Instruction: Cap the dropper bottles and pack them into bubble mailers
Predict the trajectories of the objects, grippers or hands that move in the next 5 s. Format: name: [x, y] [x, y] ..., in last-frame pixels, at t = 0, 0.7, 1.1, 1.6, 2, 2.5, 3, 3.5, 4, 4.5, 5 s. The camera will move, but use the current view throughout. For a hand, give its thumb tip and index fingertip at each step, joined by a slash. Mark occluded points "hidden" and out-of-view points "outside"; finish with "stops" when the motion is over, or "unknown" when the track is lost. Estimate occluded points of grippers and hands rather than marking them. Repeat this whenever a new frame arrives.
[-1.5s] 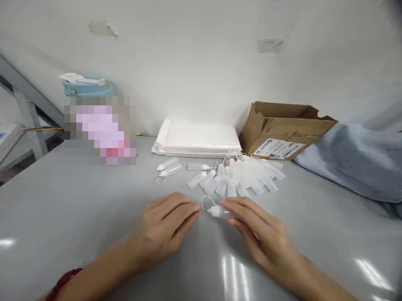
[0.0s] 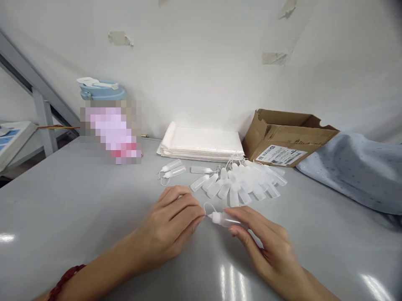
translucent dropper bottle with tethered cap: [226, 220] [228, 214] [188, 168] [184, 179] stops
translucent dropper bottle with tethered cap: [201, 170] [201, 170] [201, 170] [199, 170] [195, 164] [234, 207] [235, 217] [240, 221] [233, 218] [233, 219] [232, 222]
left hand: [197, 214]/[206, 219] [201, 209]/[202, 202] [170, 173]/[172, 176] [174, 179]/[165, 187] [181, 191]/[177, 194] [199, 211]/[202, 198] [196, 209]/[202, 209] [200, 213]/[206, 229] [200, 215]/[210, 227] [200, 219]/[212, 228] [201, 220]/[212, 229]
right hand: [236, 227]/[225, 213] [230, 220]/[223, 211] [229, 214]/[224, 201] [207, 170]/[202, 168] [189, 167]/[186, 160] [241, 206]/[239, 204] [246, 224]/[245, 216] [249, 231]/[248, 221] [245, 229]/[243, 218] [245, 228]/[239, 220] [244, 228]/[235, 220]

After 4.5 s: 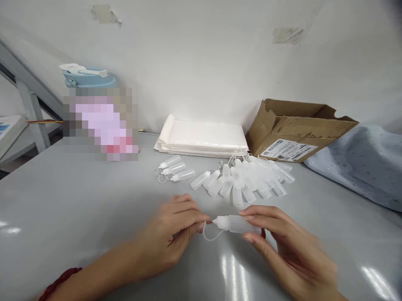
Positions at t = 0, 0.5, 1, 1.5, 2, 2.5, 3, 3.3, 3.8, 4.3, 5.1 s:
translucent dropper bottle with tethered cap: [237, 224] [236, 227] [243, 220] [237, 224] [237, 223] [236, 237] [235, 238] [238, 235] [235, 242] [229, 236] [166, 164]
left hand: [200, 222]/[213, 232] [201, 223]/[213, 232] [201, 220]/[213, 222] [203, 220]/[206, 234] [206, 221]/[209, 229] [206, 235]/[214, 243] [205, 237]/[213, 245] [205, 231]/[213, 237] [207, 238]/[216, 248] [203, 225]/[210, 234] [157, 165]/[161, 159]
right hand: [251, 233]/[245, 226] [250, 233]/[240, 226] [256, 228]/[252, 220] [245, 230]/[237, 219] [244, 230]/[238, 219] [247, 241]/[240, 238] [243, 243]/[235, 242] [247, 236]/[239, 236] [245, 243]/[235, 244] [234, 243]/[225, 229] [215, 200]/[203, 194]

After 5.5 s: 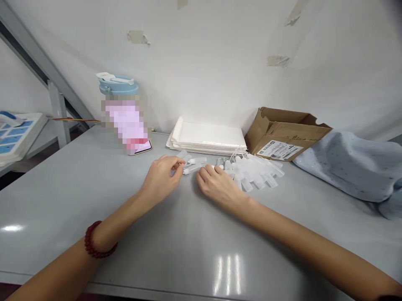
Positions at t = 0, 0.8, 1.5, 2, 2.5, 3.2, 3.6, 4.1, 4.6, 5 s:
translucent dropper bottle with tethered cap: [197, 161] hidden hidden [191, 182] stops
translucent dropper bottle with tethered cap: [212, 170] [239, 189] [243, 189] [236, 197] [235, 198] [234, 204] [236, 198] stops
left hand: [183, 166]/[186, 166] [206, 188]/[209, 186] [208, 190]/[206, 196] [210, 195]/[211, 209] [210, 196]/[210, 208] [208, 201]/[209, 214] [208, 195]/[214, 196] [209, 199]/[214, 204] stops
right hand: [206, 178]/[201, 185] [244, 193]/[246, 188] [249, 195]/[251, 186] [244, 202]/[243, 194] [241, 205]/[237, 195] [241, 211]/[233, 199] [244, 206]/[238, 194] [242, 209]/[236, 196] stops

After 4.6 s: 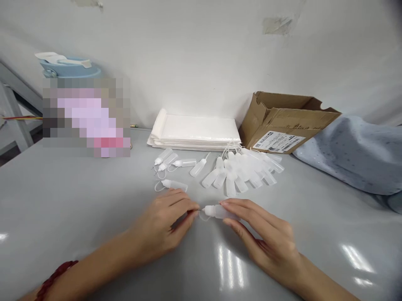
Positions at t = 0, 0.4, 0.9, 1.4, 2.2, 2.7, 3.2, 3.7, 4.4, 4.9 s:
translucent dropper bottle with tethered cap: [223, 212] [225, 211] [224, 215] [229, 211] [225, 219] [222, 212] [179, 166] [175, 172] stops
translucent dropper bottle with tethered cap: [199, 167] [199, 167] [199, 167] [199, 167] [199, 167] [199, 167] [199, 167] [193, 165] [240, 220] [242, 217]
left hand: [194, 211]/[202, 214] [192, 209]/[200, 213] [194, 213]/[201, 220] [192, 212]/[202, 204] [193, 223]/[203, 229] [193, 213]/[198, 220] [164, 168]/[161, 175] [148, 164]/[150, 157] [190, 203]/[198, 192] [201, 217]/[206, 221]
right hand: [232, 220]/[222, 209] [233, 219]/[224, 208] [230, 221]/[223, 211] [235, 218]/[229, 207] [234, 220]/[221, 216] [224, 222]/[218, 212] [212, 181]/[204, 178] [189, 164]/[195, 158] [235, 210]/[231, 207] [240, 209]/[233, 219]

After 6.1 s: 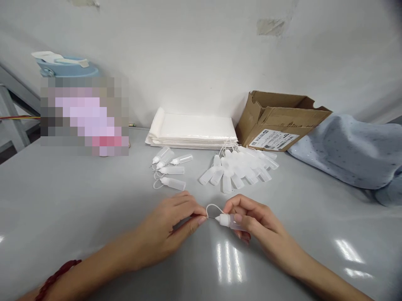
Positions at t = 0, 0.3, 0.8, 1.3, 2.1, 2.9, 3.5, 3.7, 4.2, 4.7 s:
translucent dropper bottle with tethered cap: [232, 222] [232, 222] [231, 226] [232, 228] [230, 229] [227, 214] [221, 209] stops
left hand: [201, 216]/[204, 227] [201, 218]/[205, 228] [202, 221]/[204, 232] [202, 220]/[205, 233] [201, 224]/[205, 237] [197, 213]/[204, 219] [193, 210]/[197, 220] [193, 211]/[196, 220] [192, 210]/[200, 218] [193, 207]/[202, 214]
right hand: [229, 215]/[226, 220] [228, 216]/[225, 221] [225, 218]/[225, 224] [226, 220]/[227, 227] [222, 222]/[227, 231] [226, 209]/[223, 211] [227, 213]/[217, 210] [226, 215]/[215, 210] [226, 217]/[216, 211] [228, 217]/[219, 210]

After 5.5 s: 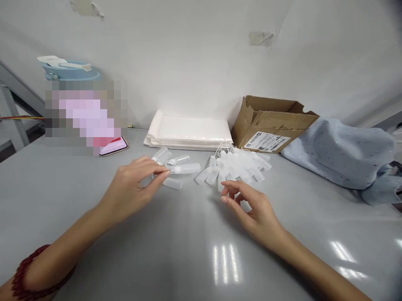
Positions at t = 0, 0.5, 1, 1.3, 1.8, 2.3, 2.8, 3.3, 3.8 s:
translucent dropper bottle with tethered cap: [186, 169] [173, 165] stops
translucent dropper bottle with tethered cap: hidden hidden [210, 158] [218, 188] [220, 210] [225, 209] [224, 216] stops
left hand: [167, 174]/[168, 178] [154, 161]/[155, 164] [153, 161]/[157, 158] [174, 181]/[179, 174] [187, 200]/[195, 184] [192, 204]/[191, 211] [192, 209]/[198, 214] [193, 211]/[198, 216] [194, 211]/[200, 218]
right hand: [225, 197]/[220, 187] [206, 166]/[213, 164] [200, 159]/[203, 150] [217, 189]/[212, 180] [224, 214]/[212, 206] [223, 214]/[215, 206] [220, 222]/[211, 212] stops

